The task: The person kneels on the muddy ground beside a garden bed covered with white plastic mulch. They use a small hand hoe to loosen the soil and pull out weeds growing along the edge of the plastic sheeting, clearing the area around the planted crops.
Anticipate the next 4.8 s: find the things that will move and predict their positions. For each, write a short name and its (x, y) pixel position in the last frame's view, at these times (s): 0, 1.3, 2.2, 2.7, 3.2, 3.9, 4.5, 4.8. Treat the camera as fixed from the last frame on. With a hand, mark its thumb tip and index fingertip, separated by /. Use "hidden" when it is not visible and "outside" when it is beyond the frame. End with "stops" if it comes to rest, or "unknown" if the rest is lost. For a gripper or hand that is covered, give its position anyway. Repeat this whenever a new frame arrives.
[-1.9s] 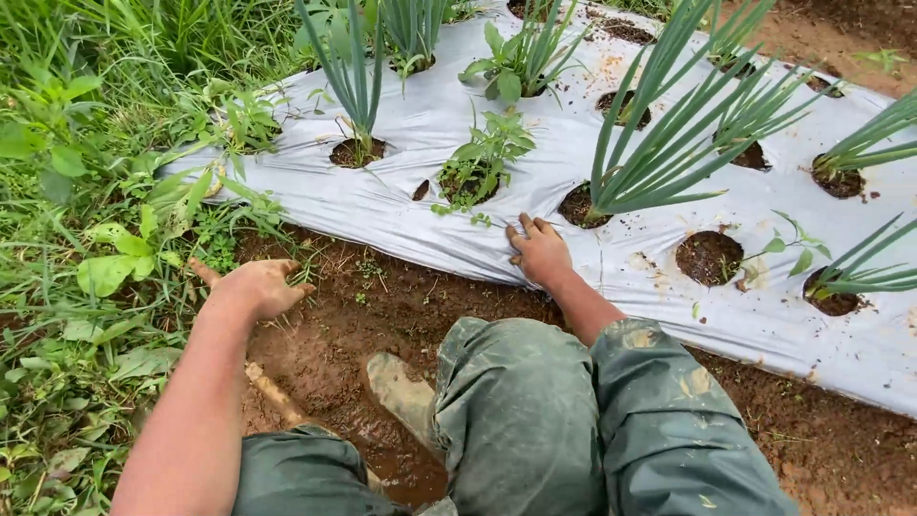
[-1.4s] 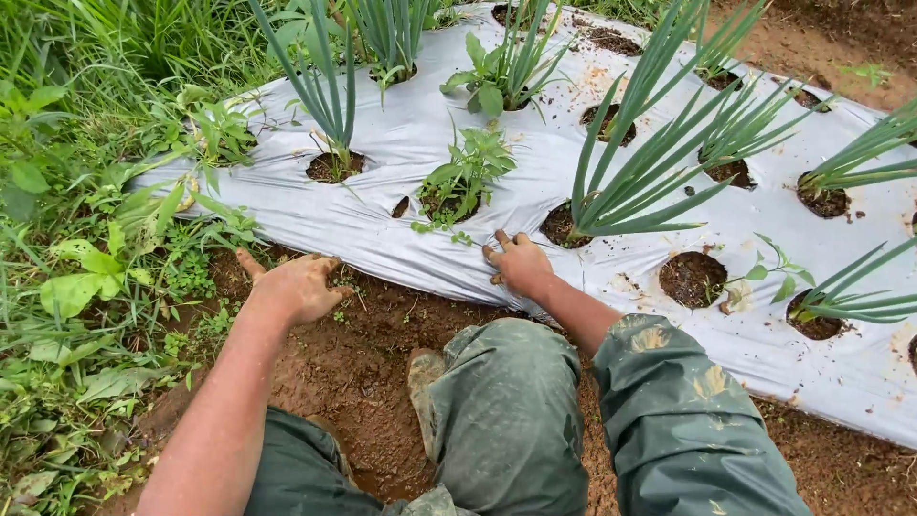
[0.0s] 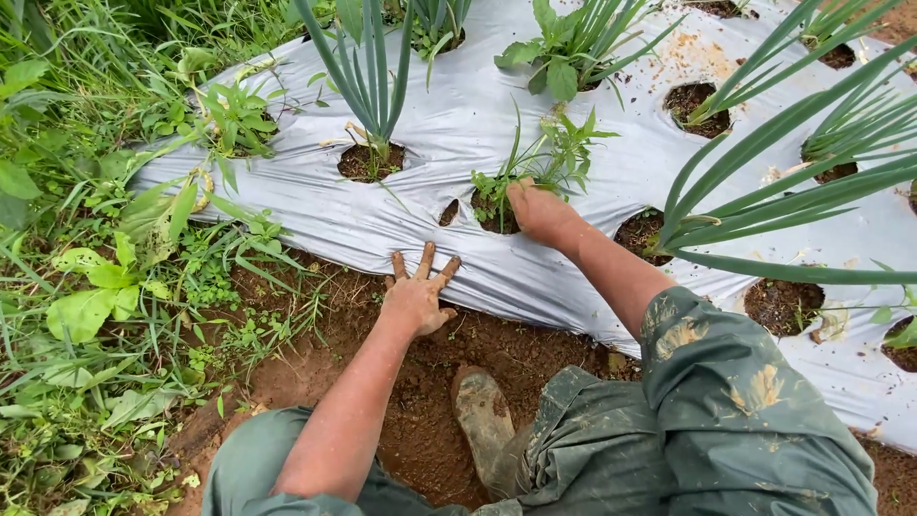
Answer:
handful of small leafy weeds: (527, 169) (577, 163) (556, 186) (565, 188) (559, 195) (582, 149) (593, 135) (606, 83)
right hand: (519, 207)/(516, 200) (592, 192)/(592, 171) (550, 216)/(554, 210) (560, 228)/(562, 218) (546, 228)/(553, 229) (566, 170)/(560, 167) (566, 150)/(580, 149) (613, 84)/(609, 82)

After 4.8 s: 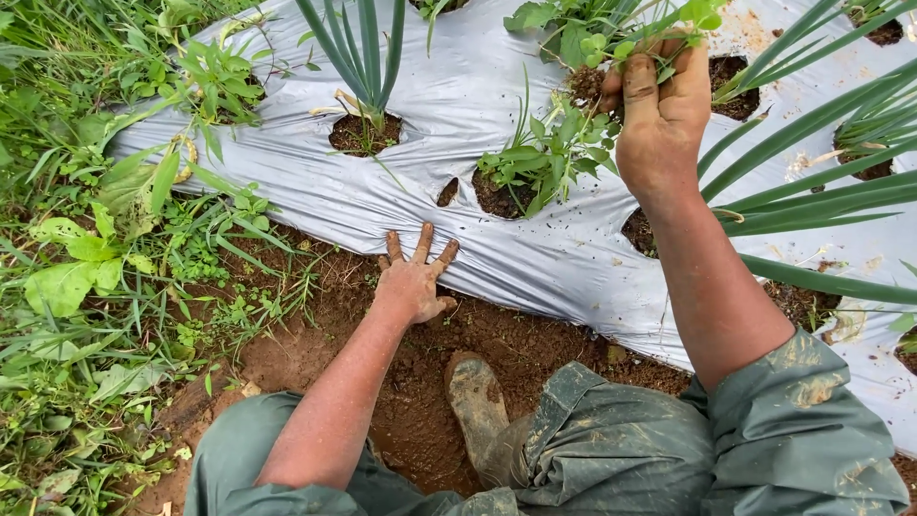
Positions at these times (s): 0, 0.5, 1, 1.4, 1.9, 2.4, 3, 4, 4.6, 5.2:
weed clump with soil-covered roots: (504, 172) (504, 172) (483, 176) (476, 182) (448, 246) (485, 175) (482, 177) (451, 221) (469, 162) (480, 145)
right hand: (639, 58)/(635, 56) (490, 191)/(482, 176) (498, 158)/(506, 164) (495, 181)/(503, 188) (458, 249)/(464, 252) (509, 170)/(506, 164) (512, 165)/(523, 173) (470, 221)/(482, 227) (487, 174)/(500, 170) (489, 157)/(503, 143)

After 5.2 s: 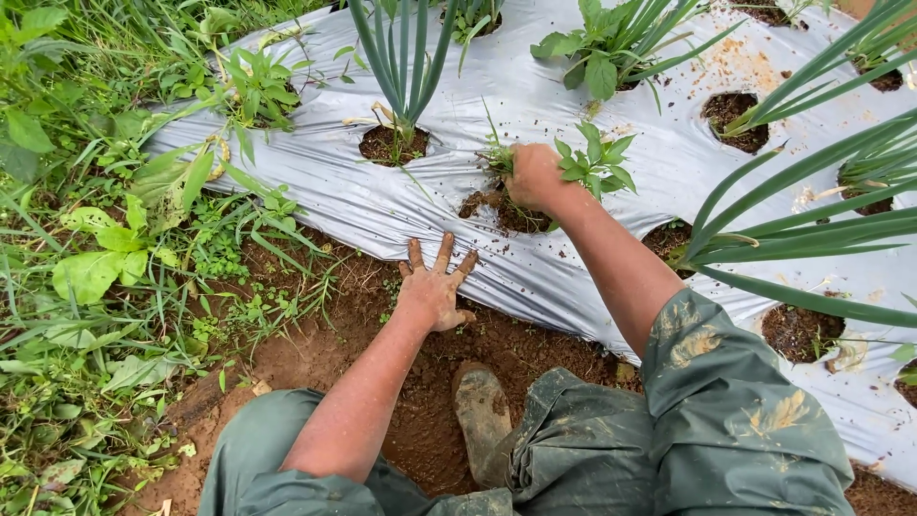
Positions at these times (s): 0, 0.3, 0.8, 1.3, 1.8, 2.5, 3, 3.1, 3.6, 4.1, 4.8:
weed clump with soil-covered roots: (499, 163) (499, 183) (496, 183) (493, 204) (514, 184) (514, 188) (516, 189) (515, 212) (519, 211) (525, 189) (525, 172)
right hand: (507, 175)/(521, 162) (512, 207)/(515, 179) (501, 213)/(502, 188) (501, 204)/(488, 189) (511, 201)/(521, 190) (524, 202)/(525, 183) (531, 217)/(525, 192) (534, 223)/(521, 215) (535, 214)/(512, 208) (535, 220)/(538, 197) (541, 198)/(544, 189)

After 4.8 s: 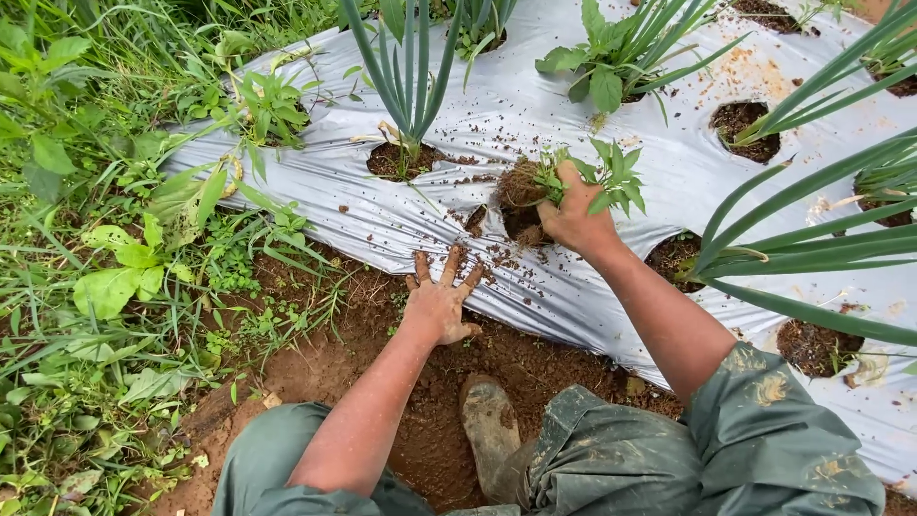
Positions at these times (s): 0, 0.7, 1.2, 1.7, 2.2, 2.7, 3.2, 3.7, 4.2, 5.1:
weed clump with soil-covered roots: (532, 183) (531, 217) (551, 189) (439, 226) outside outside hidden hidden hidden hidden
left hand: (475, 329)/(480, 268) (478, 329)/(479, 268) (476, 330)/(480, 266) (435, 379)/(417, 345) (365, 491)/(359, 468) (380, 457)/(386, 447) (433, 374)/(428, 353) (439, 375)/(435, 346) (425, 381)/(414, 358) (414, 392)/(407, 367)
right hand: (548, 210)/(551, 200) (539, 245)/(549, 235) (561, 208)/(568, 195) (457, 239)/(444, 202) outside (283, 344)/(296, 360) (512, 275)/(512, 259) (530, 244)/(539, 244) (492, 205)/(506, 208) (517, 212)/(521, 220)

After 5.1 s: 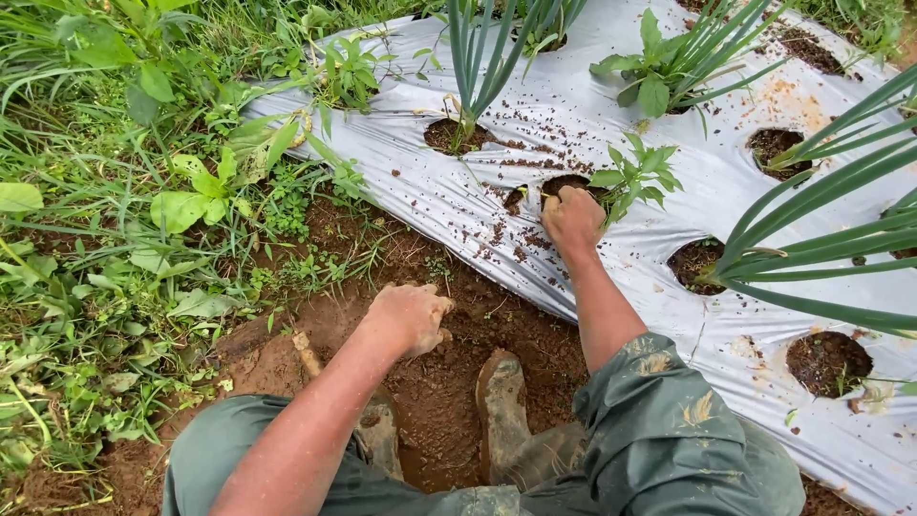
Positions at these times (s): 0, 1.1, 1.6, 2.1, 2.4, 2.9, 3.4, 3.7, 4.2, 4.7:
small tuft of weeds and dry leaves: hidden hidden hidden (461, 108) (471, 118) (467, 119) (434, 191) (394, 253) hidden hidden
left hand: (449, 332)/(443, 313) (430, 297)/(425, 285) (420, 297)/(418, 284) (416, 296)/(419, 285) (427, 302)/(425, 289) (432, 308)/(429, 293) (434, 308)/(426, 298) (408, 316)/(399, 308) (196, 349)/(160, 300) (204, 446)/(160, 385)
right hand: (558, 201)/(560, 210) (457, 155)/(457, 153) (461, 153)/(463, 150) (457, 145)/(456, 129) (465, 147)/(465, 141) (464, 149)/(465, 148) (434, 195)/(436, 195) (405, 279)/(409, 277) (296, 334)/(296, 323) (346, 343)/(347, 334)

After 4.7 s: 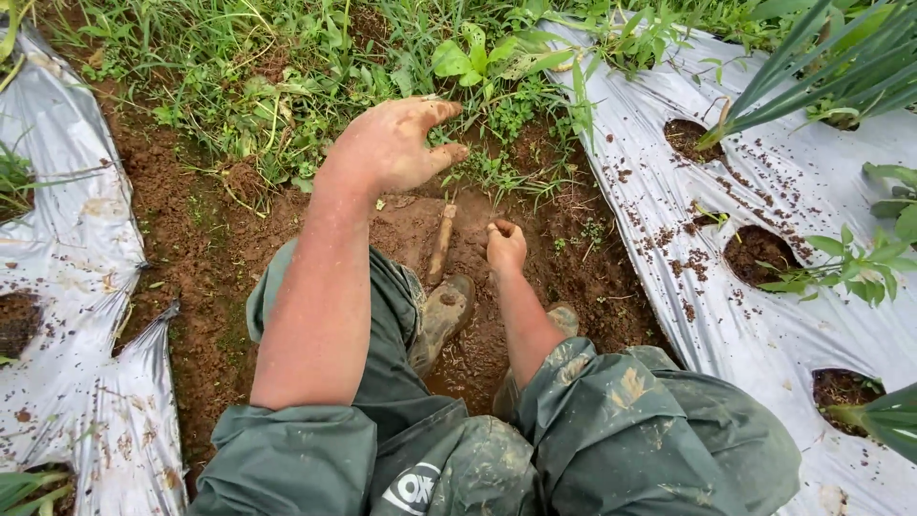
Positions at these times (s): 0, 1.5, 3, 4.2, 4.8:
small hand hoe with wooden handle: (449, 216) (595, 151) (672, 172) (561, 209) (590, 187)
thin grass sprigs: hidden (580, 206) (578, 243) hidden hidden
left hand: (463, 154)/(456, 107) (533, 145)/(520, 149) (579, 255)/(571, 247) (504, 213)/(504, 216) (517, 212)/(511, 190)
right hand: (490, 228)/(494, 223) (591, 176)/(606, 175) (648, 186)/(663, 185) (545, 225)/(558, 227) (560, 201)/(575, 203)

